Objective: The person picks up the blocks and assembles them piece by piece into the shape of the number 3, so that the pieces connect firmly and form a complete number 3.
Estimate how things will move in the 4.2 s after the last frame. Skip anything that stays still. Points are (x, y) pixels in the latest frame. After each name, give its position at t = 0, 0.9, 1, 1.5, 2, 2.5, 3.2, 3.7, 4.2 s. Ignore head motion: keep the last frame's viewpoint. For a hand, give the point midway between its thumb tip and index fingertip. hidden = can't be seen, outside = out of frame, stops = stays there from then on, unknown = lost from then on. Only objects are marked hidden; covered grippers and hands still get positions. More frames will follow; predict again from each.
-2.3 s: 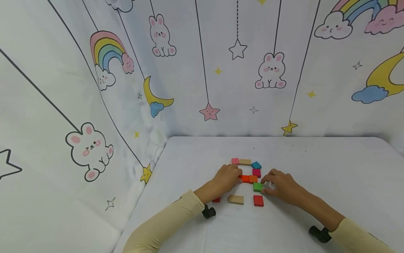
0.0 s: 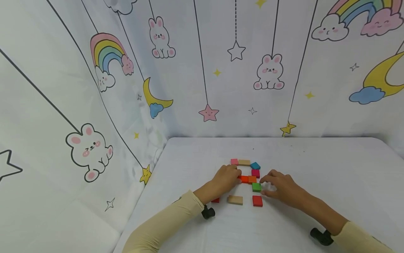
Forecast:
right hand: (263, 192) (261, 205) (261, 205) (261, 206) (262, 205) (262, 203) (262, 202) (260, 199) (247, 200)

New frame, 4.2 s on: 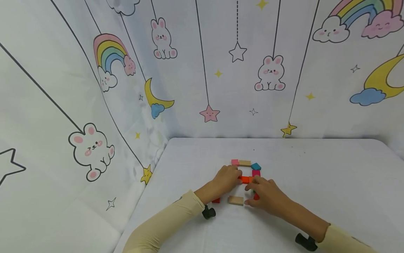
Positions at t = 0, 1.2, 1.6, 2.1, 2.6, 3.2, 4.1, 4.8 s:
plain wooden rectangular block: (236, 200) (236, 201) (240, 200) (243, 200) (245, 199) (246, 200) hidden hidden
right hand: (247, 200) (242, 205) (246, 205) (249, 205) (251, 205) (252, 205) (239, 203) (218, 203)

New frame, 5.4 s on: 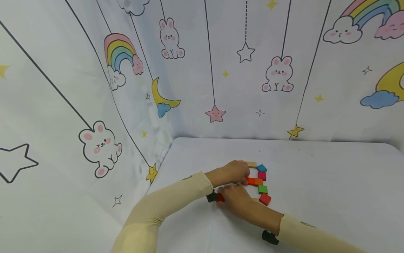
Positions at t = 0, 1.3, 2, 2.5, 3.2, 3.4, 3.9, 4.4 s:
dark red square block: (220, 197) (227, 198) (231, 199) (234, 199) (236, 200) stops
right hand: (220, 203) (228, 203) (232, 205) (236, 204) (240, 206) (241, 206) stops

